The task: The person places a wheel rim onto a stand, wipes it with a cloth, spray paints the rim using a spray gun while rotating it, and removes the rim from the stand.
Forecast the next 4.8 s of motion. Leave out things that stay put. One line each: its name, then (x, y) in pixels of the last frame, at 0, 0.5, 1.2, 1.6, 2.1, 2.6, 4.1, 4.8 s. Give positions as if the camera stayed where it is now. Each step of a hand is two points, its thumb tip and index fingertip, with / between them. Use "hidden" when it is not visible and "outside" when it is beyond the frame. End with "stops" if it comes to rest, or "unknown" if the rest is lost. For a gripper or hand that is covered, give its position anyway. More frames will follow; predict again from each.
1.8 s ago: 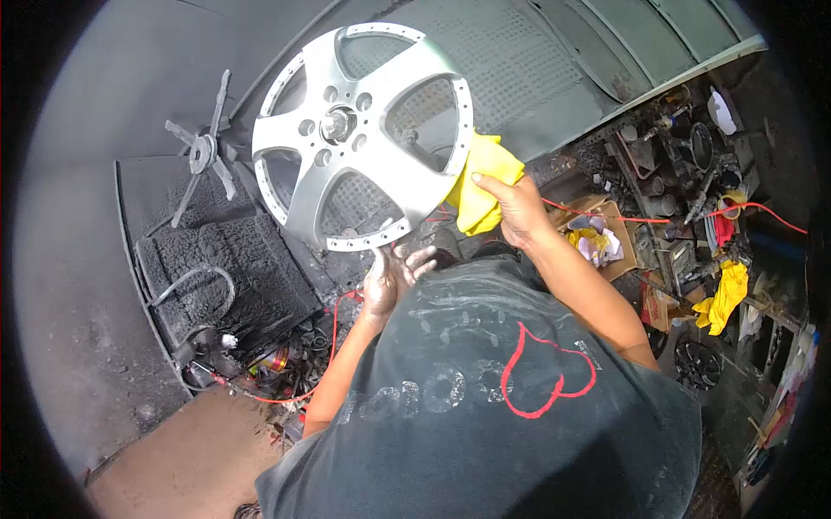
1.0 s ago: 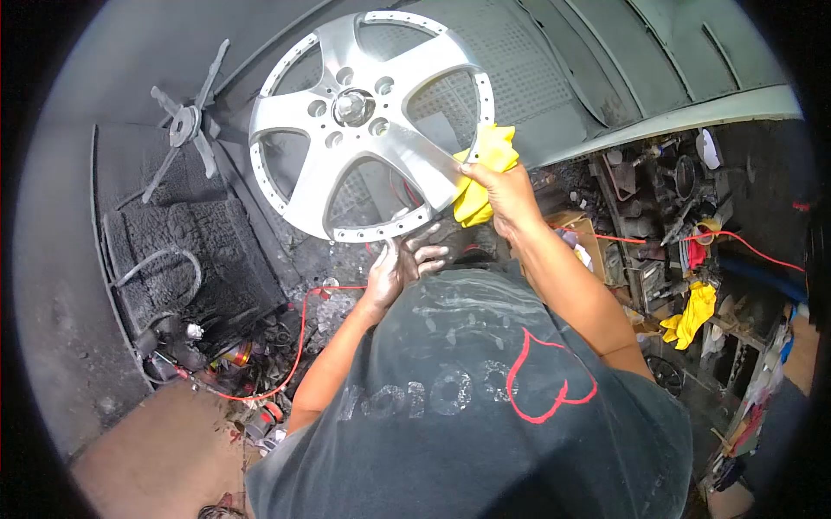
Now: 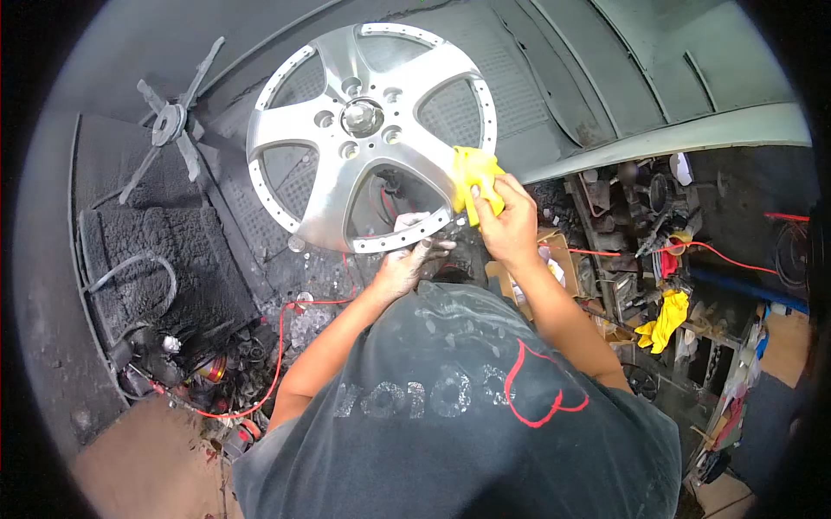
yellow wiping cloth: (475, 180) (490, 164) (487, 174) (497, 157) (531, 152) (513, 170) (512, 83) (480, 173)
left hand: (428, 236)/(426, 218) (433, 236)/(432, 218) (431, 236)/(428, 220) (430, 238)/(426, 223) (410, 245)/(408, 229) (410, 244)/(408, 227) (354, 252)/(360, 235) (316, 246)/(339, 225)
right hand: (480, 185)/(485, 176) (481, 167)/(489, 158) (482, 173)/(484, 165) (492, 153)/(497, 147) (542, 162)/(543, 147) (517, 171)/(511, 156) (536, 68)/(521, 65) (514, 175)/(498, 165)

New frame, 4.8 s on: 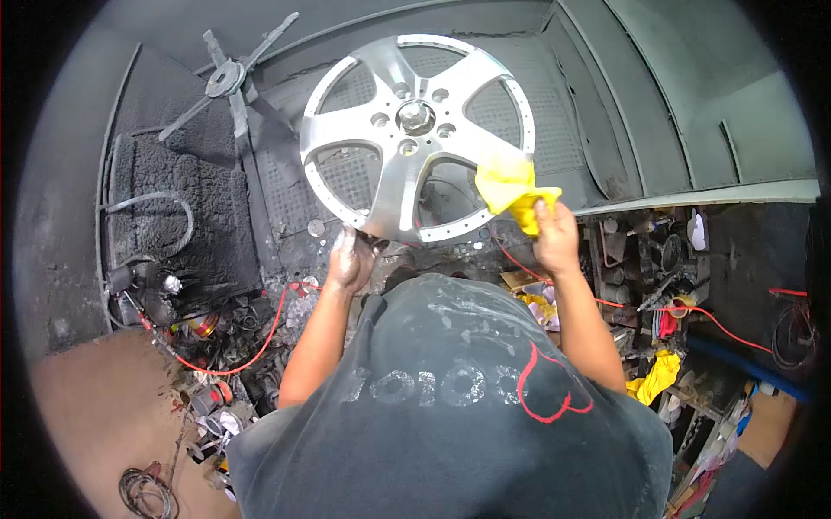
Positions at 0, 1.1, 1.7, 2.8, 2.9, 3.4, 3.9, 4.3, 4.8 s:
yellow wiping cloth: (512, 189) (565, 136) (515, 141) (491, 126) (489, 125) (490, 117) (504, 180) (562, 221) (518, 140)
left hand: (346, 221)/(371, 209) (306, 199)/(335, 188) (334, 212)/(365, 195) (311, 187)/(335, 183) (313, 192)/(336, 188) (308, 185)/(330, 185) (306, 182)/(328, 183) (302, 169)/(325, 173) (307, 174)/(328, 178)
right hand: (541, 198)/(529, 186) (593, 124)/(579, 123) (519, 160)/(513, 153) (474, 141)/(473, 128) (467, 145)/(463, 127) (477, 150)/(470, 121) (517, 212)/(514, 190) (599, 220)/(590, 210) (510, 165)/(506, 143)

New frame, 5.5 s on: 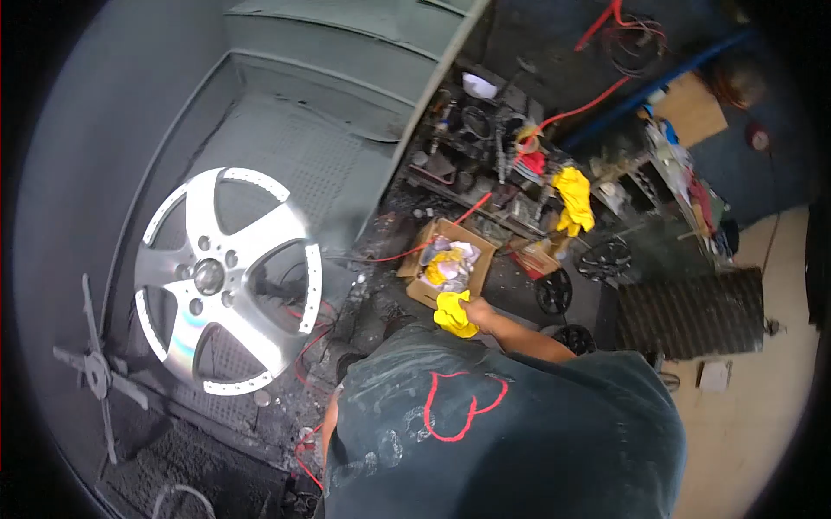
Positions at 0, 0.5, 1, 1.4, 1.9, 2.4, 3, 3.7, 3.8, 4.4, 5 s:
yellow wiping cloth: (453, 314) (570, 186) (559, 181) stops
spray gun with metal cup and red hose: outside outside outside outside outside outside (369, 320) (364, 348) (338, 391) (224, 295) (158, 320)
left hand: (336, 380)/(339, 372) (362, 417)/(355, 413) (400, 452)/(392, 449) outside outside outside (401, 394)/(380, 387) (363, 437)/(361, 420) (319, 431)/(318, 418) (254, 467)/(247, 425) (278, 461)/(289, 428)
right hand: (458, 297)/(460, 299) (584, 191)/(578, 193) (433, 339)/(425, 328) (420, 343)/(418, 332) (401, 415)/(399, 404) (367, 455)/(355, 438) (359, 326)/(357, 296) (384, 359)/(368, 354) (370, 393)/(344, 387) (283, 306)/(271, 289) (230, 340)/(221, 330)

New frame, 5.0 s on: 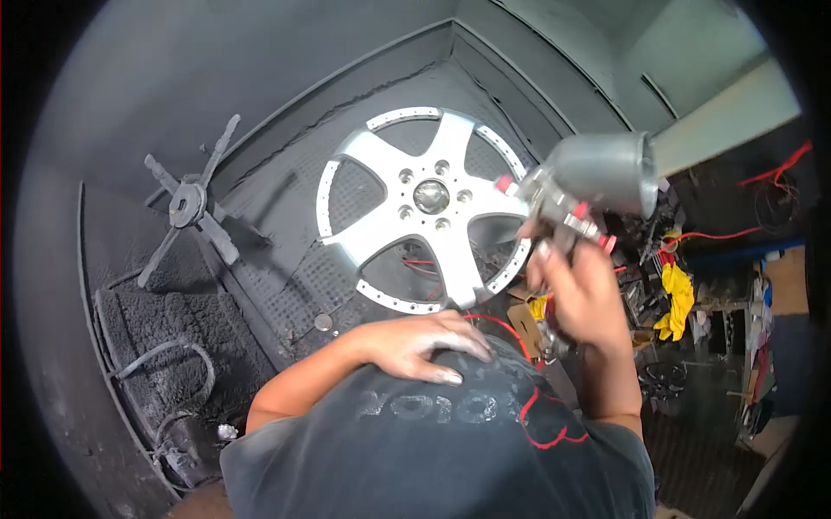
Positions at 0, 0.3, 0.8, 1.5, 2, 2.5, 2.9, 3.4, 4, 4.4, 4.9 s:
spray gun with metal cup and red hose: (558, 208) (617, 277) (629, 365) (671, 358) (662, 315) (641, 296) (637, 285) (627, 285) (633, 270) (602, 275) (622, 276)
left hand: (456, 381)/(485, 356) (543, 364)/(556, 343) (605, 365)/(613, 356) (521, 338)/(517, 317) (494, 320)/(490, 301) (465, 329)/(460, 311) (418, 324)/(409, 295) (449, 330)/(448, 312) (434, 330)/(431, 304) (411, 326)/(407, 314) (428, 329)/(426, 303)
right hand: (547, 258)/(532, 246) (595, 297)/(586, 292) (591, 376)/(589, 359) (642, 370)/(630, 371) (636, 329)/(627, 333) (621, 312)/(616, 320) (613, 301)/(606, 305) (604, 302)/(598, 310) (611, 281)/(611, 278) (584, 292)/(577, 300) (602, 289)/(600, 289)

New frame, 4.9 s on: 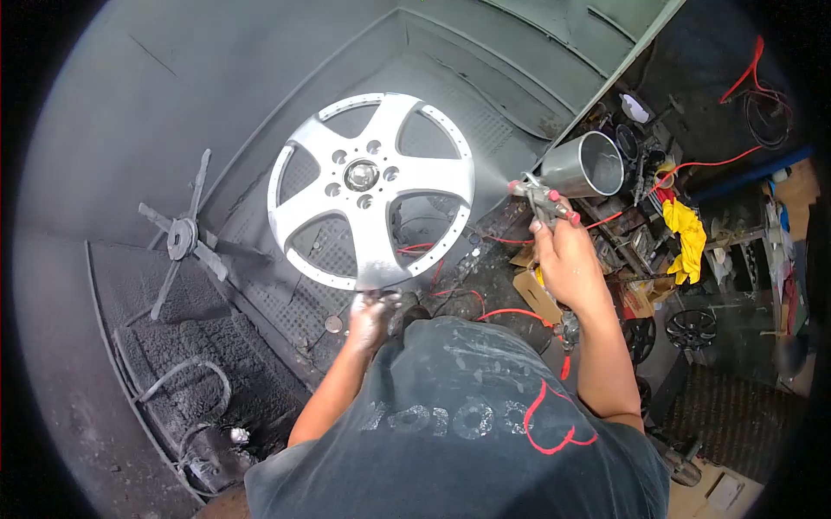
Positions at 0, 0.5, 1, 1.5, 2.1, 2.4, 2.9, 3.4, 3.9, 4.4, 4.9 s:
silver five-spoke wheel rim: (362, 176) (363, 176) (362, 178) (353, 184) (351, 182) (343, 187) (348, 186) (348, 185) (351, 185) (359, 179) (367, 176)
spray gun with metal cup and red hose: (548, 199) (552, 195) (528, 218) (463, 270) (443, 269) (483, 218) (416, 306) (450, 248) (446, 254) (461, 267) (565, 217)
left hand: (387, 305)/(381, 279) (339, 290)/(332, 267) (393, 303)/(380, 275) (400, 305)/(390, 283) (405, 309)/(405, 286) (394, 316)/(377, 274) (429, 329)/(438, 306) (357, 310)/(351, 283) (447, 317)/(455, 284) (393, 312)/(395, 295) (373, 310)/(368, 282)
right hand: (543, 224)/(545, 225) (539, 224)/(539, 221) (525, 249)/(515, 257) (474, 299)/(468, 283) (457, 299)/(446, 270) (484, 251)/(478, 230) (433, 330)/(415, 306) (454, 280)/(450, 259) (455, 288)/(448, 267) (468, 297)/(462, 284) (559, 243)/(563, 257)

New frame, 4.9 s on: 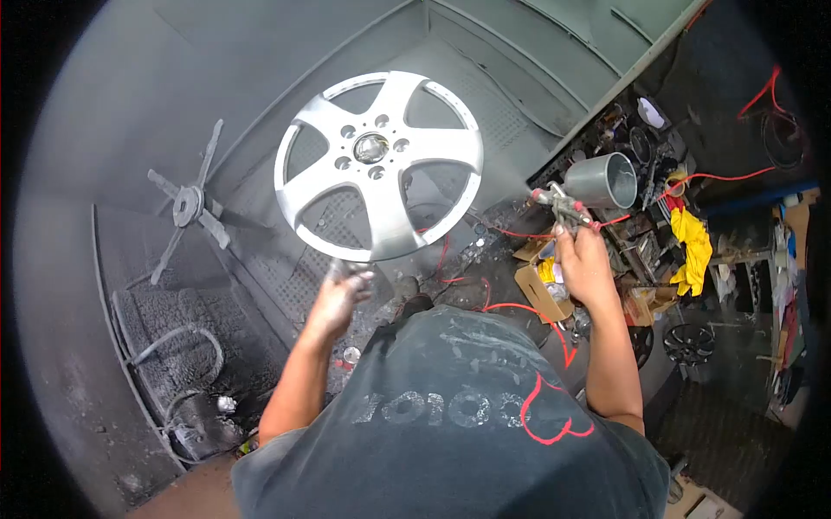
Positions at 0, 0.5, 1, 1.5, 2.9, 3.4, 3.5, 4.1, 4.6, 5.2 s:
spray gun with metal cup and red hose: (567, 205) (542, 233) (579, 183) (547, 222) (530, 286) (505, 291) (501, 276) (322, 64) (343, 53) (362, 41)
left hand: (366, 283)/(365, 255) (326, 277)/(317, 256) (343, 278)/(347, 254) (322, 270)/(318, 246) (447, 302)/(451, 291) (406, 296)/(407, 278) (389, 296)/(394, 277) (288, 231)/(287, 203) (291, 239)/(296, 216) (347, 294)/(349, 267)
right hand: (560, 231)/(563, 247) (539, 264)/(538, 264) (573, 212)/(569, 209) (546, 246)/(546, 247) (531, 310)/(520, 306) (521, 315)/(501, 298) (515, 304)/(493, 282) (326, 85)/(353, 96) (345, 73)/(365, 79) (363, 59)/(381, 66)

